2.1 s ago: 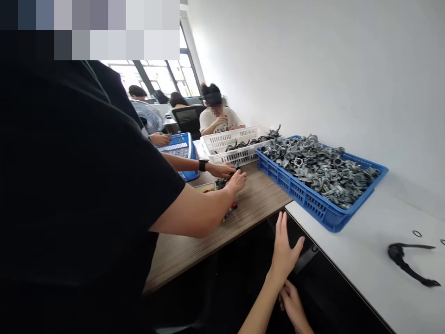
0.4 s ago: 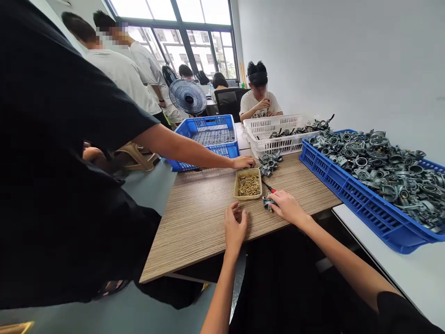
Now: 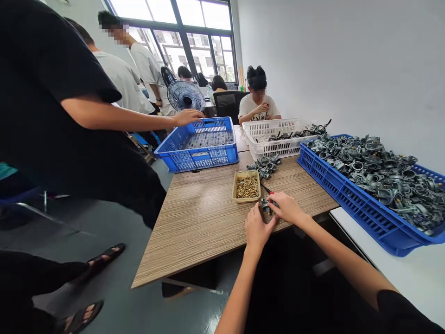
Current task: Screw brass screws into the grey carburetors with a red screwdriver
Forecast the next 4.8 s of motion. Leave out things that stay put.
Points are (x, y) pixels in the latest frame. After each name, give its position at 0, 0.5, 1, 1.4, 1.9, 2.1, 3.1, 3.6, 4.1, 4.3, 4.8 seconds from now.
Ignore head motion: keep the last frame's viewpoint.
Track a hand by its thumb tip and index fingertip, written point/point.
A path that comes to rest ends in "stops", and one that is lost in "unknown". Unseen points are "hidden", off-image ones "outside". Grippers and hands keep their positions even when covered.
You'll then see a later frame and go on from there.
red-handled screwdriver: (270, 192) (272, 193) (282, 187) (299, 191) (296, 197) (294, 199) (290, 200) (287, 197) (283, 200) stops
right hand: (268, 204)/(267, 203) (274, 198)/(276, 194) (288, 188)/(286, 189) (313, 193)/(303, 188) (323, 200)/(295, 196) (322, 202)/(293, 198) (314, 200)/(288, 200) (303, 197)/(283, 197) (301, 200)/(281, 200) (301, 200)/(282, 201) (288, 200)/(288, 202)

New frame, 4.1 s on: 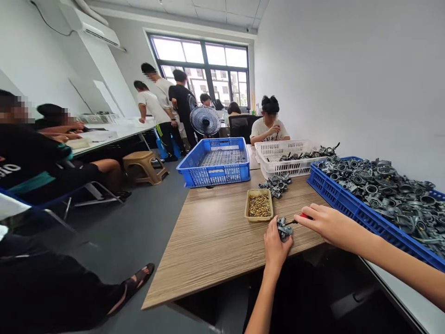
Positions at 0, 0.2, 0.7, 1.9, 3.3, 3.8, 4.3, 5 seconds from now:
right hand: (317, 221)/(297, 220) (317, 221)/(298, 221) (304, 220)/(304, 222) (303, 216)/(302, 213) (301, 214)/(305, 212) (302, 215)/(299, 211) (301, 213)/(303, 211) (298, 214)/(297, 211)

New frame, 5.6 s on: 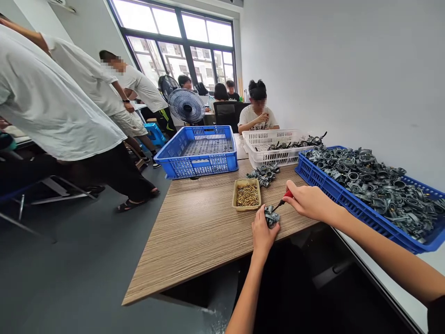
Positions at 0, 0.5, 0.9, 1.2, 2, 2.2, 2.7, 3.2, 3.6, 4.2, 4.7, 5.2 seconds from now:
red-handled screwdriver: (284, 199) (283, 202) (283, 201) (283, 203) (284, 201) (284, 204) (285, 204) (284, 202) (285, 202) (291, 196) (276, 205) (276, 205)
right hand: (286, 198)/(288, 194) (287, 202)/(283, 199) (287, 200)/(286, 198) (286, 202)/(284, 198) (287, 197)/(290, 195) (286, 205)/(282, 201) (287, 204)/(285, 200) (288, 201)/(289, 197) (289, 202)/(290, 198) (295, 193)/(298, 195) (273, 209)/(273, 201) (259, 218)/(265, 209)

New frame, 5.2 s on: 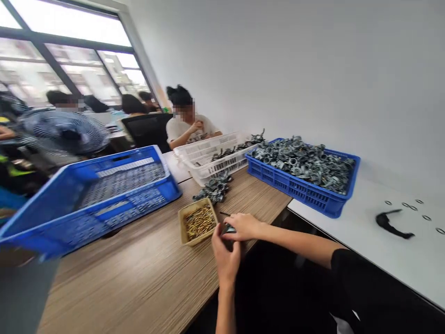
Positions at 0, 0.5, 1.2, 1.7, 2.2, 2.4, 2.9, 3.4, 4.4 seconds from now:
grey carburetor: (229, 229) (235, 220) (431, 211) outside hidden hidden hidden hidden hidden
grey carburetor: hidden hidden hidden hidden hidden hidden (220, 186) (224, 186) (244, 205)
left hand: (235, 236)/(221, 223) (225, 235)/(215, 232) unknown
right hand: (221, 239)/(226, 226) (224, 232)/(227, 209) (428, 188)/(433, 199) outside (431, 188)/outside (372, 170)/(371, 163) (227, 194)/(222, 183) (227, 187)/(221, 184) (237, 196)/(246, 199)

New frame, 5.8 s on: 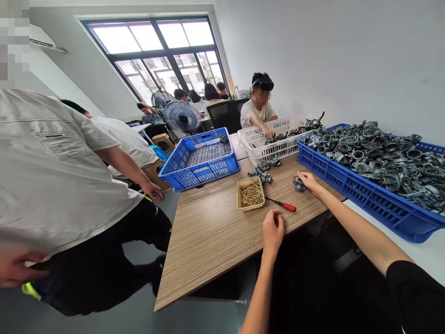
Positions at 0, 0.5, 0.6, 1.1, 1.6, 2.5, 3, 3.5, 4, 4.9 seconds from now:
grey carburetor: (299, 184) (301, 185) (301, 185) (303, 186) (297, 188) (292, 192) stops
left hand: (280, 215)/(282, 214) (279, 216)/(282, 215) (279, 215)/(282, 215) (280, 216)/(282, 215) (280, 216)/(282, 215) (252, 198)/(254, 196) (246, 191)/(250, 189) (248, 191)/(251, 190) (249, 188)/(251, 190) (249, 192)/(252, 190)
right hand: (294, 170)/(294, 179) (289, 174)/(291, 179) (288, 178)/(290, 179) (304, 171)/(299, 177) (297, 179)/(295, 181) (314, 196)/(311, 191) (315, 199)/(309, 194) stops

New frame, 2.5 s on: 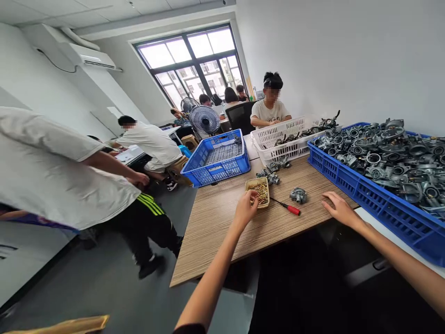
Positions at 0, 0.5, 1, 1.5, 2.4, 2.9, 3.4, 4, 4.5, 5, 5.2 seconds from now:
red-handled screwdriver: (286, 206) (286, 206) (286, 206) (286, 206) (286, 206) (286, 206) (286, 206) (286, 206) (300, 207) (317, 184) (304, 182)
grey carburetor: (298, 196) (298, 196) (298, 196) (298, 196) (298, 196) (298, 196) (298, 196) (297, 197) (291, 195) (289, 202) (288, 202)
brass screw: hidden hidden hidden hidden hidden (283, 185) (298, 189) hidden hidden hidden hidden
left hand: (256, 199)/(258, 197) (252, 192)/(257, 189) (255, 191)/(259, 190) (256, 188)/(258, 191) (256, 192)/(259, 191) (283, 190)/(284, 189) (295, 194)/(299, 193) (301, 200)/(299, 194) (292, 200)/(292, 193) (292, 208)/(288, 196) (291, 208)/(287, 195)
right hand: (322, 202)/(319, 196) (322, 204)/(317, 199) (322, 204)/(316, 199) (322, 204)/(317, 200) (323, 204)/(317, 199) (322, 205)/(317, 200) (322, 205)/(317, 200) (306, 212)/(304, 208) (305, 210)/(305, 209) (327, 182)/(326, 178) (313, 179)/(311, 175)

